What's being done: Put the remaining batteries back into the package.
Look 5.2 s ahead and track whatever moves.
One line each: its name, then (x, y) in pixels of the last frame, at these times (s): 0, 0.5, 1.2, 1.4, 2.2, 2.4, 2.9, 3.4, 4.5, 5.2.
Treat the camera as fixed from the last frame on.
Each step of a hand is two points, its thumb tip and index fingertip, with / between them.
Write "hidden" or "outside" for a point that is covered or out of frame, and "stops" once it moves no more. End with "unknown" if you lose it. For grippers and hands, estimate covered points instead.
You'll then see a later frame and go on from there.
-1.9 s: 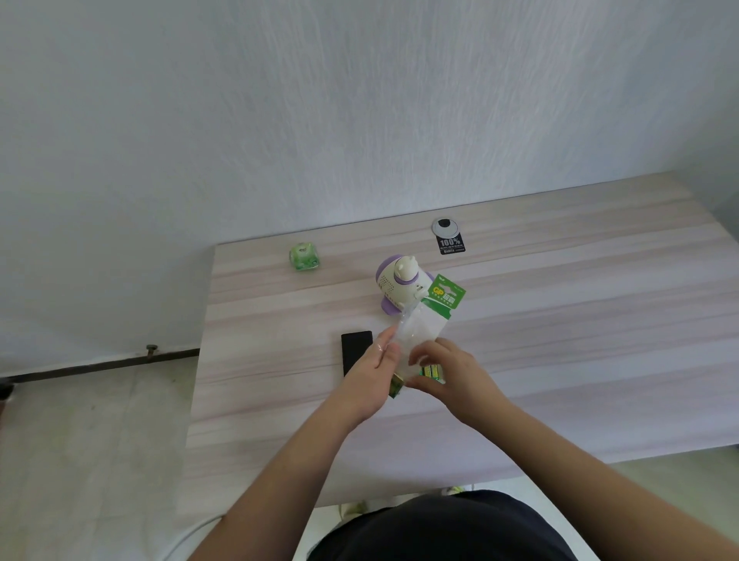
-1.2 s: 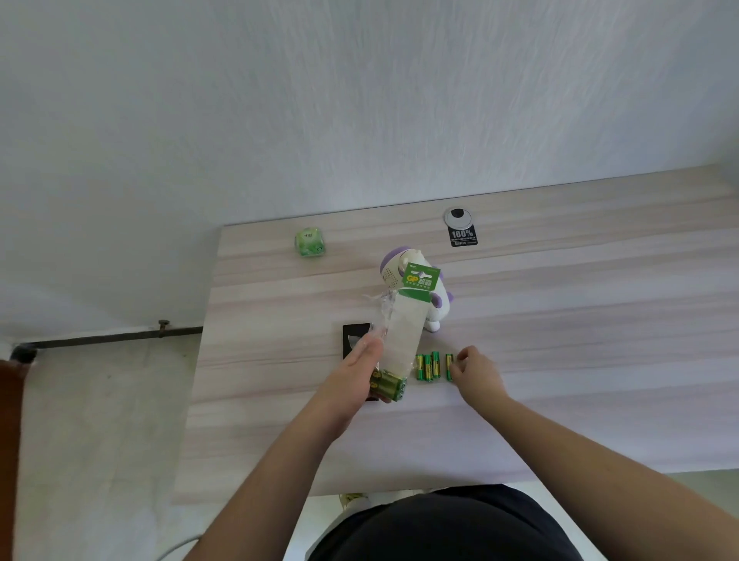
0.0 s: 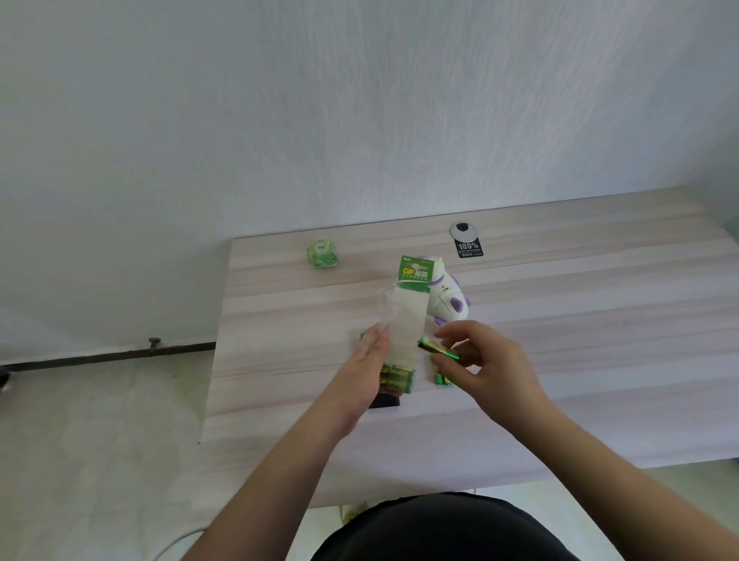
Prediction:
green and clear battery package: (405, 325) (404, 333) (410, 327) (413, 327) (415, 331) (410, 330) (396, 327) (396, 325) (378, 333) (400, 327)
green and gold battery: (439, 349) (398, 356) (404, 371) (405, 370) (403, 370) (398, 367) hidden hidden hidden (398, 364)
green and gold battery: (448, 381) (448, 381) (448, 381) (448, 381) (448, 381) (448, 381) (448, 381) (448, 381) (443, 363) (403, 337)
left hand: (386, 328)/(389, 318) (385, 338)/(397, 332) (386, 337)/(401, 332) (390, 334)/(407, 330) (391, 330)/(406, 328) (387, 325)/(400, 323) (388, 337)/(386, 327) (397, 346)/(384, 327) (370, 355)/(361, 334) (381, 341)/(394, 329)
right hand: (432, 357)/(436, 341) (402, 349)/(398, 332) (398, 346)/(385, 345) (398, 348)/(397, 341) (404, 353)/(392, 352) (409, 350)/(394, 349) (473, 347)/(456, 348) (461, 365)/(464, 364) (440, 365)/(444, 358) (401, 342)/(407, 330)

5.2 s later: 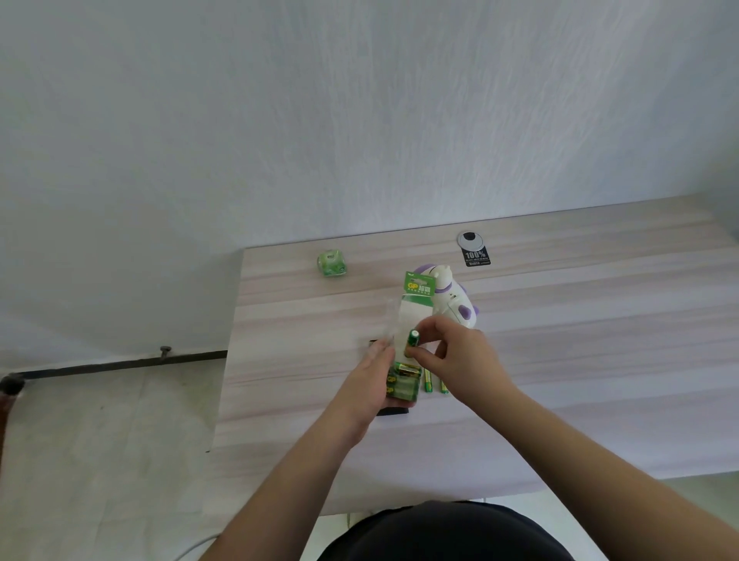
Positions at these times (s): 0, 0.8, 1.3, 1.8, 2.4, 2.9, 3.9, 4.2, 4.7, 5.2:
green and gold battery: (412, 342) (405, 366) (412, 363) hidden hidden hidden hidden hidden hidden hidden
green and gold battery: (443, 385) (443, 385) (443, 385) (443, 385) (486, 368) (491, 354) (432, 374) (419, 380) (431, 386) (435, 365)
left hand: (390, 347)/(402, 336) (391, 349)/(407, 341) (398, 348)/(411, 346) (426, 355)/(411, 342) (409, 351)/(396, 335) (412, 350)/(406, 338) (398, 347)/(411, 343) (395, 348)/(412, 348) stops
right hand: (410, 348)/(415, 336) (408, 358)/(400, 354) (484, 329)/(470, 326) (473, 377)/(475, 370) (472, 379)/(482, 376) (475, 366)/(470, 360) (414, 345)/(416, 333) (412, 344)/(411, 332) (416, 344)/(409, 343) (495, 337)/(482, 333)

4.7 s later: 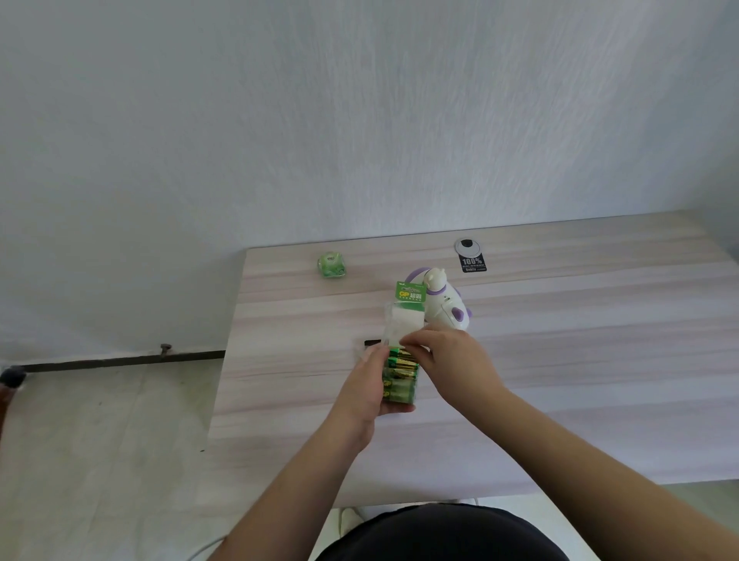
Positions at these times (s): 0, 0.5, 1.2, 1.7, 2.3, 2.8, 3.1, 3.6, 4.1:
green and gold battery: (453, 373) (453, 373) (456, 374) (438, 345) (430, 326) (407, 349) (403, 343) (407, 335) (399, 328)
right hand: (407, 340)/(400, 339) (485, 337)/(473, 334) (453, 378)/(463, 377) (433, 356)/(437, 349) (433, 338)/(432, 324) (416, 349)/(408, 335) (409, 343)/(409, 327) (406, 322)/(396, 305) (396, 323)/(395, 316)

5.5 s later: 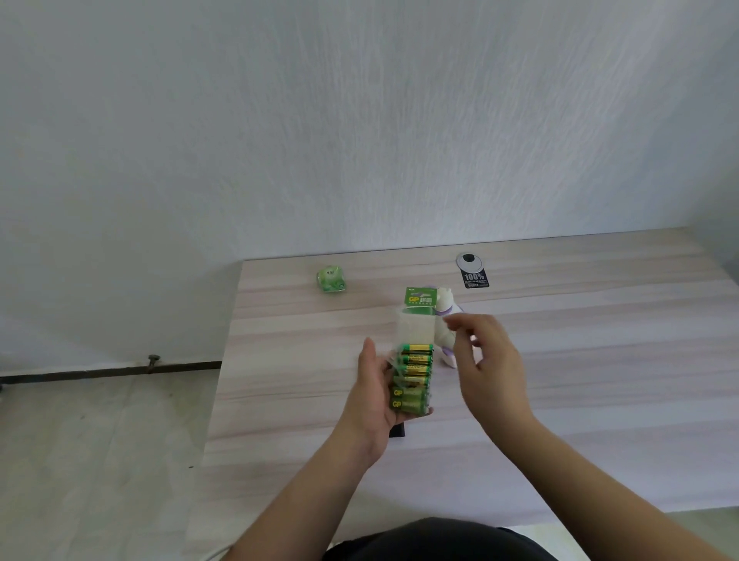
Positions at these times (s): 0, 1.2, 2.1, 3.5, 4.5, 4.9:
green and clear battery package: (415, 350) (413, 349) (405, 349) (398, 351) (386, 366) (379, 368)
left hand: (372, 341)/(416, 353) (399, 344)/(409, 347) (397, 349)/(405, 351) (392, 352)/(397, 358) (386, 366)/(387, 375) (377, 371)/(379, 379)
right hand: (461, 327)/(445, 319) (426, 347)/(410, 350) (423, 351)/(401, 351) (414, 361)/(408, 343) (406, 380)/(406, 375) (393, 391)/(397, 373)

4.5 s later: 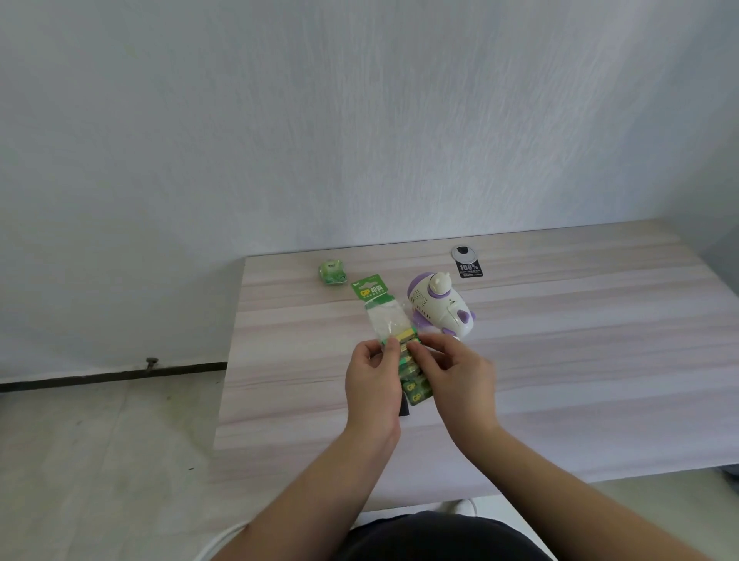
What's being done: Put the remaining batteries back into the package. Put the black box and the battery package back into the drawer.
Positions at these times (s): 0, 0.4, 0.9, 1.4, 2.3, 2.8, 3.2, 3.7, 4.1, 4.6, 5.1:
green and clear battery package: (395, 335) (389, 337) (378, 339) (401, 345) (474, 346) (486, 338) (483, 334) (445, 338) (308, 418) outside outside
flat black box: (404, 406) (404, 406) (404, 406) (404, 406) (385, 378) (379, 384) (398, 360) (365, 376) (229, 486) outside hidden
left hand: (395, 336)/(396, 344) (387, 340)/(389, 348) (378, 339)/(383, 344) (395, 343)/(398, 344) (407, 384)/(371, 381) (406, 394)/(377, 392) (431, 368)/(401, 357) (362, 375)/(367, 369) (208, 499)/(215, 478) outside unknown
right hand: (414, 347)/(414, 342) (403, 356)/(405, 341) (392, 351)/(396, 337) (410, 347)/(402, 350) (483, 345)/(474, 349) (495, 335)/(485, 340) (491, 328)/(484, 333) (450, 329)/(450, 341) (309, 400)/(309, 415) outside outside

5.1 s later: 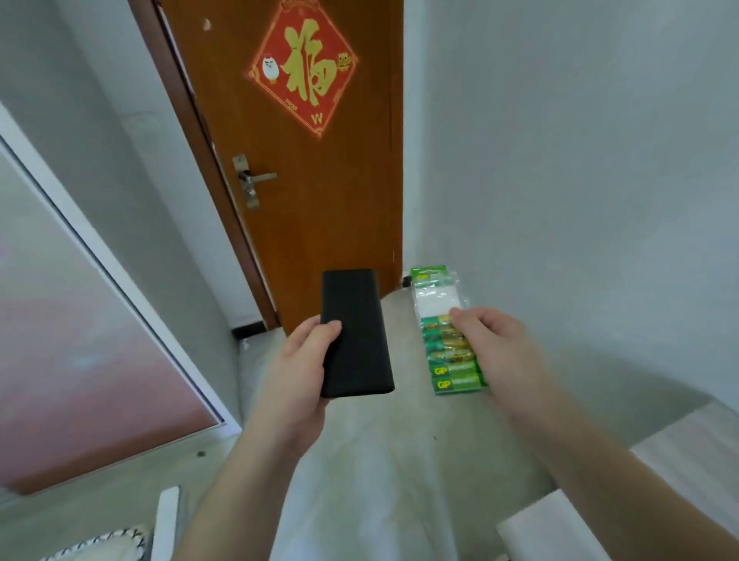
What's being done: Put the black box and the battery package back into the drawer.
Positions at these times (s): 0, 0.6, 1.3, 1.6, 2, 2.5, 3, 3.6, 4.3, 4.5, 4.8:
green and clear battery package: (443, 330) (342, 301) (155, 281) (147, 268) (149, 242) (80, 269) outside outside outside outside outside
flat black box: (356, 332) (265, 337) (83, 326) (84, 311) (97, 282) (35, 320) outside outside outside outside outside
left hand: (340, 317)/(347, 314) (251, 324)/(264, 319) (47, 316)/(65, 307) (54, 296)/(69, 286) (78, 266)/(91, 257) (13, 306)/(28, 297) outside outside outside outside outside
right hand: (452, 314)/(445, 331) (340, 284)/(338, 297) (149, 266)/(151, 280) (141, 254)/(142, 266) (142, 234)/(145, 244) (73, 263)/(82, 267) outside outside outside outside outside

